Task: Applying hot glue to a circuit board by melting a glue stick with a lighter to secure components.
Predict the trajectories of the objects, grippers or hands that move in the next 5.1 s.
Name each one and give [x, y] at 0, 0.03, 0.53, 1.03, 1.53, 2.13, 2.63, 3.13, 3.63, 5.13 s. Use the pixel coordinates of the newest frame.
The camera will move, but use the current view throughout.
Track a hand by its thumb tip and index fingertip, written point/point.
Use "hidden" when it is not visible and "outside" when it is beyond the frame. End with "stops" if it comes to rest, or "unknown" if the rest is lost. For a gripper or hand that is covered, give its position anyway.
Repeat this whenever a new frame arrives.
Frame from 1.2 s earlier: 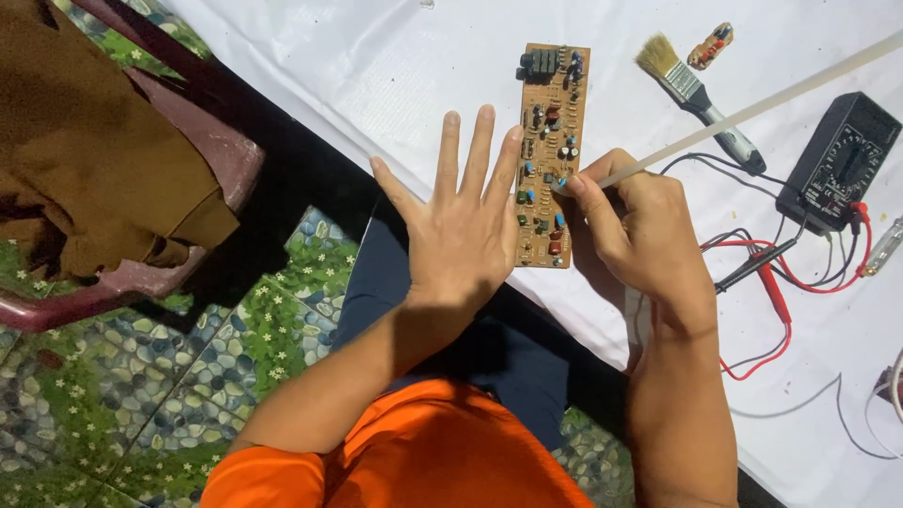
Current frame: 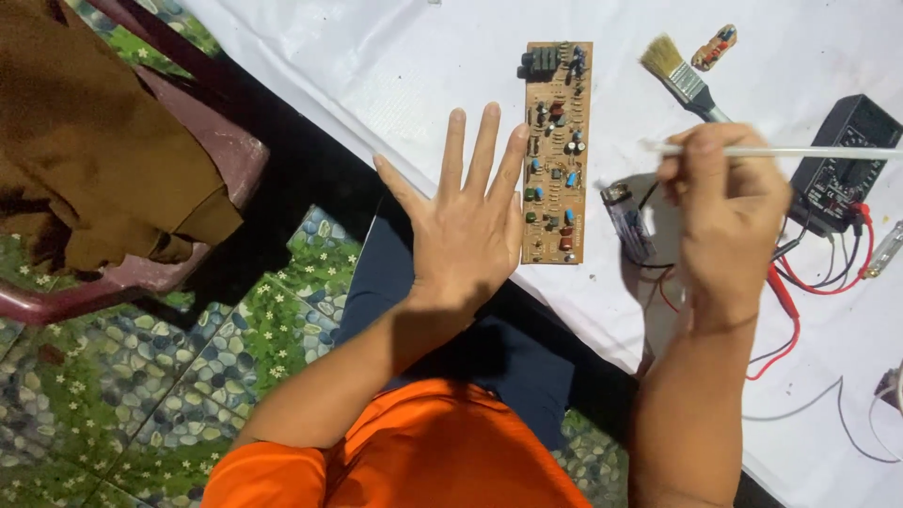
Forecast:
translucent glue stick: [783, 151] [789, 149] [741, 64] [711, 62] stops
right hand: [701, 131]/[681, 152] [716, 124]/[696, 147] [765, 57]/[712, 114] [572, 201]/[576, 156] [572, 202]/[557, 161] [571, 199]/[562, 165] [568, 199]/[562, 170] [573, 198]/[559, 177] [571, 195]/[560, 176] [578, 204]/[567, 164]

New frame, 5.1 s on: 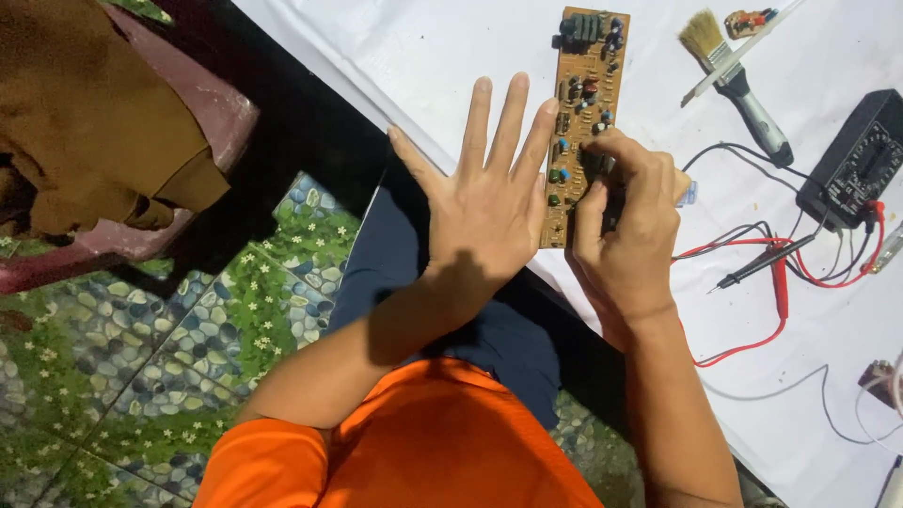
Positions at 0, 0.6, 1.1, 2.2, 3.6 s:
right hand: [605, 189]/[599, 146] [609, 185]/[612, 129] [606, 195]/[599, 132] [612, 195]/[629, 134] [720, 220]/[741, 186]

